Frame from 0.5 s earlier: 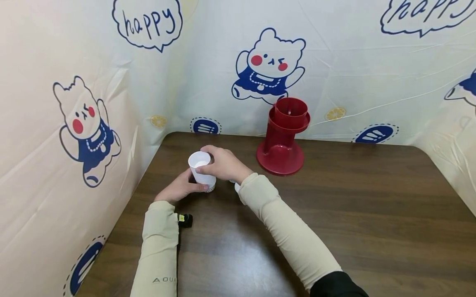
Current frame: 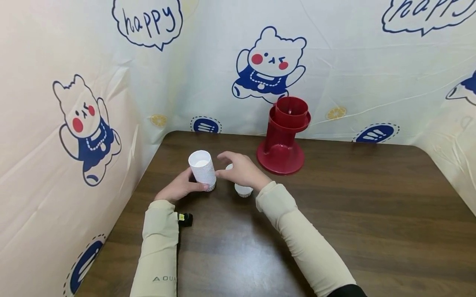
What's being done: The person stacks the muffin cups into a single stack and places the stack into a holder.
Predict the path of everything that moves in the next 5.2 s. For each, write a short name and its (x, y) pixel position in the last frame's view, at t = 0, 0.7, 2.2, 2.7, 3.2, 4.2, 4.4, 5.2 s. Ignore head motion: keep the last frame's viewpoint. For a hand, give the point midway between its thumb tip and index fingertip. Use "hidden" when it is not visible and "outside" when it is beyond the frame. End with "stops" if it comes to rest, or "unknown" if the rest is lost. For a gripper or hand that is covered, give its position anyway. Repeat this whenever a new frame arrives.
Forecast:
white muffin cup: (243, 190) (244, 187) (236, 174) (221, 156) (209, 152) (199, 156) (200, 158) hidden
right hand: (209, 166) (236, 186) (226, 173) (211, 153) (200, 150) (189, 155) (190, 158) (229, 165)

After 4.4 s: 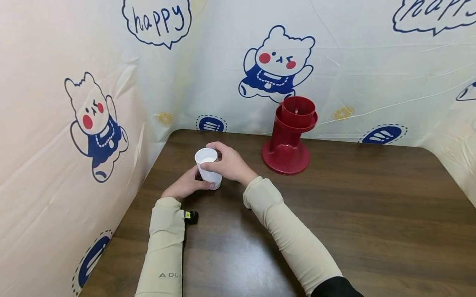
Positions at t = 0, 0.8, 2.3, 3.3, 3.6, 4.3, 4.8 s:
stack of white muffin cups: (209, 169) (209, 168) (209, 169) (209, 168) (209, 168) (221, 166) (248, 137)
white muffin cup: hidden (240, 172) (226, 148) (205, 152) hidden hidden hidden
left hand: (206, 175) (205, 176) (205, 175) (206, 174) (206, 174) (216, 172) (240, 144)
right hand: (197, 156) (235, 164) (219, 146) (197, 151) (201, 163) (217, 170) (243, 141)

